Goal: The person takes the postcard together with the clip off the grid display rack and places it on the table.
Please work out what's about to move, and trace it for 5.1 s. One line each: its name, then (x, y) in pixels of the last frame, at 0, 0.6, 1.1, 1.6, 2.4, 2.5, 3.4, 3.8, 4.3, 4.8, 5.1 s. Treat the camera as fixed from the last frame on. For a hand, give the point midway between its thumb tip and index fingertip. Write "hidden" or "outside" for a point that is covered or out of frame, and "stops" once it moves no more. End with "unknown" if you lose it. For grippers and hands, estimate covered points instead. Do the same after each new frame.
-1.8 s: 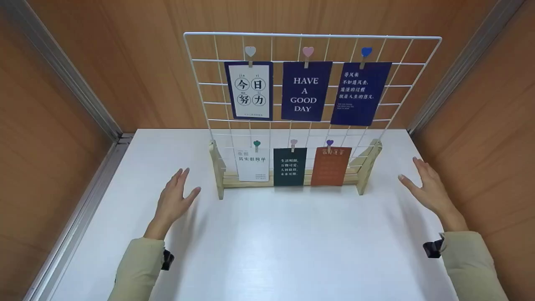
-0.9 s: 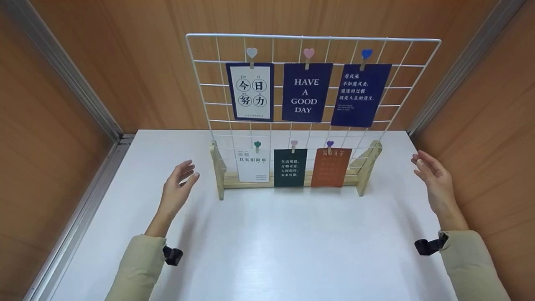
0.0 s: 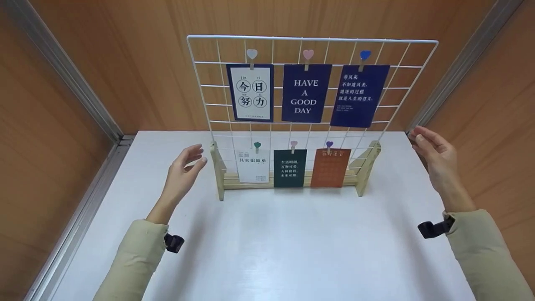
left hand: (199, 152) (205, 141) (214, 132) (219, 122) (226, 117) stops
right hand: (413, 135) (398, 113) (378, 99) (347, 91) (300, 80) (296, 76) (259, 57) (251, 56) (248, 53) stops

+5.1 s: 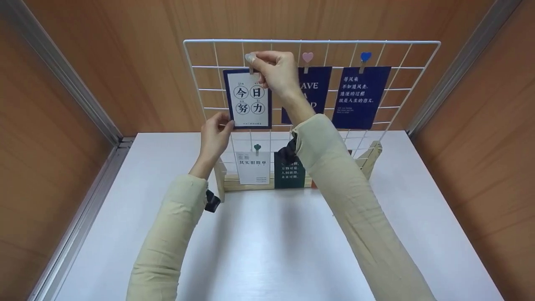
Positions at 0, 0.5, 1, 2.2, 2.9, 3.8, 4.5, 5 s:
white postcard with navy border: (249, 100) (245, 101) (240, 111) (241, 132) (242, 140) (225, 153) (223, 162) (217, 168)
white heart clip: (250, 62) (252, 64) (274, 82) (305, 120) (328, 135) (363, 152) (374, 161) (381, 167)
left hand: (229, 121) (226, 125) (221, 133) (223, 154) (223, 163) (207, 175) (205, 183) (199, 191)
right hand: (244, 56) (248, 60) (268, 79) (300, 118) (323, 133) (357, 151) (368, 160) (377, 167)

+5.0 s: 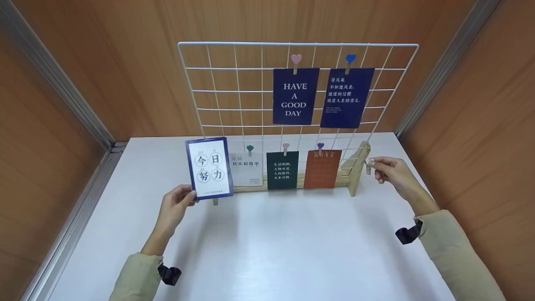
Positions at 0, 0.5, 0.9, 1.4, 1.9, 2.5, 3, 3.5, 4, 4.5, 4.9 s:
white postcard with navy border: (210, 168) (194, 177) (184, 187) (174, 200) (166, 211) (158, 218) (157, 220) (157, 222) stops
white heart clip: (369, 165) (378, 172) (386, 179) (393, 189) (399, 202) (405, 212) (406, 212) (405, 215) stops
left hand: (192, 191) (177, 201) (167, 209) (156, 221) (148, 230) (139, 238) (136, 240) (135, 241) (136, 241) (138, 237) (144, 222)
right hand: (365, 164) (375, 171) (383, 177) (390, 188) (398, 200) (402, 210) (402, 212) (402, 213) (402, 216) (405, 216) (407, 208)

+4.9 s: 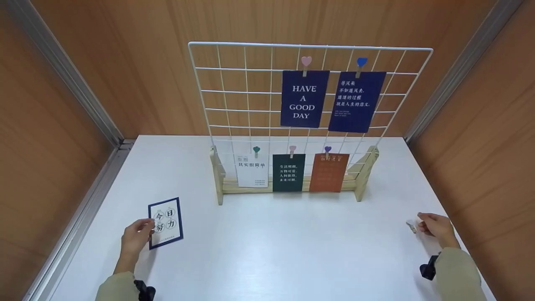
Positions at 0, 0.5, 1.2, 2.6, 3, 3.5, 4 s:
left hand: (149, 220) (172, 201) (187, 195) (210, 189) (219, 186) (227, 183) (232, 179)
right hand: (415, 216) (413, 203) (406, 194) (380, 180) (374, 174) (368, 169) (366, 161)

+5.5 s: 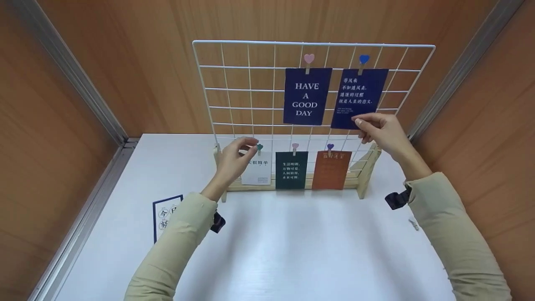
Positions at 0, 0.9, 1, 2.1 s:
left hand: (254, 145) (264, 130) (266, 129) (277, 119)
right hand: (353, 121) (339, 102) (336, 100) (316, 67)

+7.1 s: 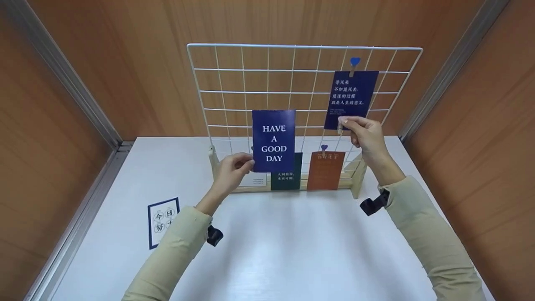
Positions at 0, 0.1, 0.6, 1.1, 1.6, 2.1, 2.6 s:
navy HAVE A GOOD DAY postcard: (274, 141) (272, 143) (262, 154) (255, 164) (248, 173) (242, 184) (236, 194)
pink heart clip: (341, 124) (342, 126) (349, 141) (357, 154) (361, 164) (364, 176) (367, 189)
left hand: (251, 161) (250, 163) (241, 174) (234, 184) (228, 192) (222, 204) (217, 214)
right hand: (337, 120) (339, 124) (346, 137) (352, 151) (356, 162) (359, 174) (363, 187)

